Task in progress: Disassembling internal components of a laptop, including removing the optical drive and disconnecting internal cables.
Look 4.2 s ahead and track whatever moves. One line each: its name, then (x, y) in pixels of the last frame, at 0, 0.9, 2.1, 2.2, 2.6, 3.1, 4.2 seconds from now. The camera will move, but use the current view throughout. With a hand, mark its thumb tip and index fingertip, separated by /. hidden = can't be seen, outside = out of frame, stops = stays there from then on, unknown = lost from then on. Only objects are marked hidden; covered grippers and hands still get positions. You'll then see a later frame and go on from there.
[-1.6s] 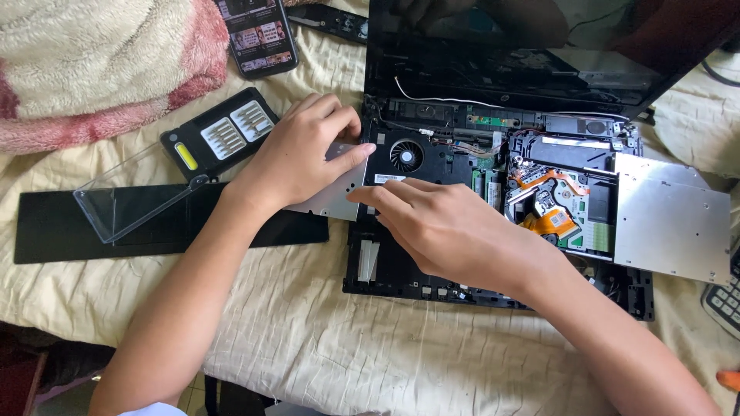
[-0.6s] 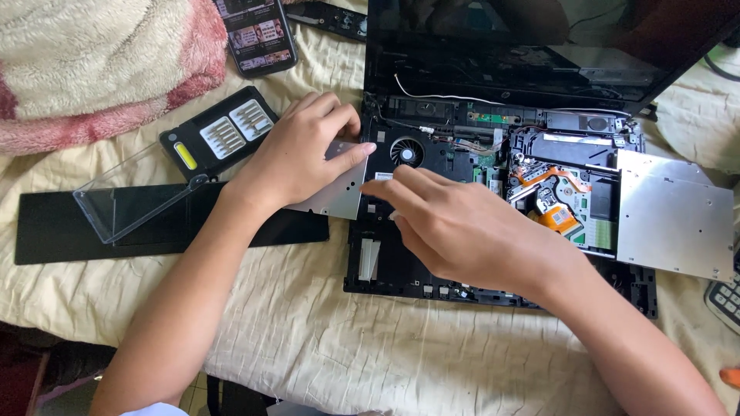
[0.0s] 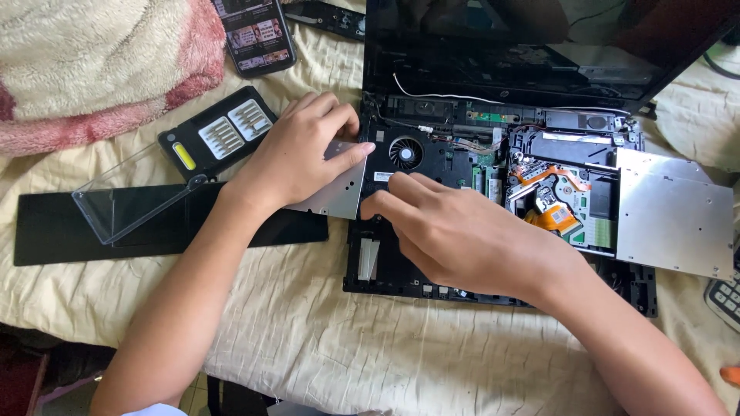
right hand: (400, 229)/(372, 214) (388, 220)/(361, 206) (389, 218)/(366, 199) (390, 220)/(368, 201) (373, 224)/(389, 210) (388, 216)/(374, 199) (389, 216)/(365, 197)

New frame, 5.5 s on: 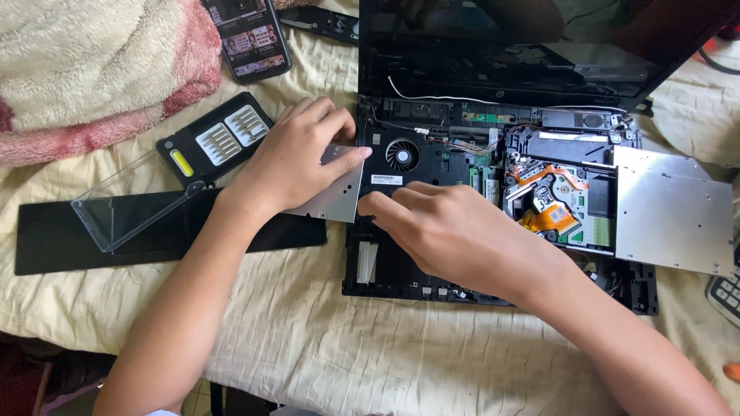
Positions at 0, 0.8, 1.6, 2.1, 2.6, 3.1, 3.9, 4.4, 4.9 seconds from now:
right hand: (384, 220)/(372, 212) (390, 222)/(383, 209) (397, 228)/(367, 212) (395, 228)/(374, 205) (378, 231)/(416, 230) (394, 223)/(367, 202) (449, 225)/(445, 219) (442, 216)/(485, 233) (442, 217)/(480, 238)

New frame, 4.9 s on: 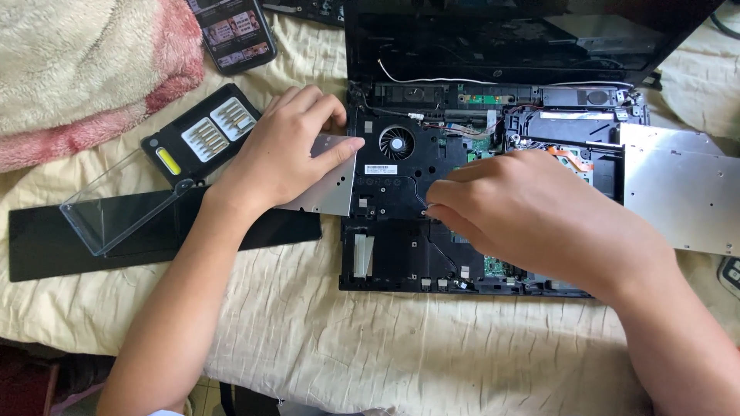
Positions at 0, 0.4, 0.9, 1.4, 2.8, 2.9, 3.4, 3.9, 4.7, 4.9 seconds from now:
thin dark cable with white connector: (425, 218) (423, 217) (425, 235) (430, 237) (437, 242) (436, 242) (447, 255) stops
right hand: (437, 207)/(478, 228) (431, 206)/(467, 219) (411, 208)/(410, 197) (446, 220)/(406, 196) (446, 207)/(375, 197) (449, 216)/(376, 202) (421, 194)/(383, 171) (435, 217)/(367, 199) (401, 193)/(449, 195) (403, 212)/(406, 193)

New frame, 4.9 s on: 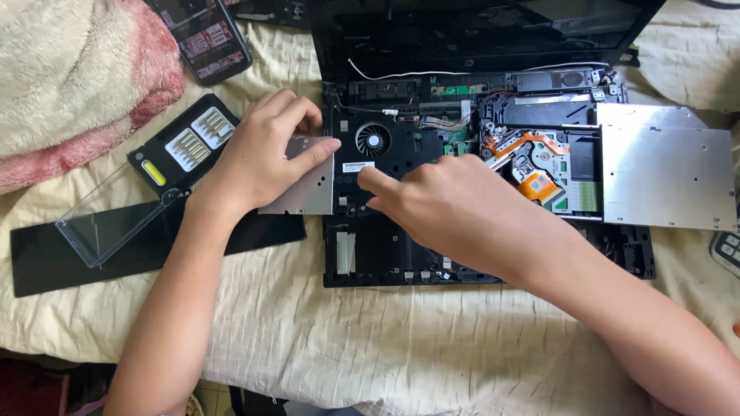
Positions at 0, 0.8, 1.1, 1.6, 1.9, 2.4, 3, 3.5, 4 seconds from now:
thin dark cable with white connector: (415, 241) (406, 232) (406, 233) (407, 234) (407, 235) (395, 231) hidden hidden hidden
right hand: (379, 205)/(381, 186) (425, 209)/(370, 192) (414, 201)/(413, 211) (391, 217)/(390, 199) (415, 206)/(368, 187) (396, 207)/(366, 191) (395, 212)/(385, 190) (412, 203)/(377, 194) (415, 199)/(413, 204)

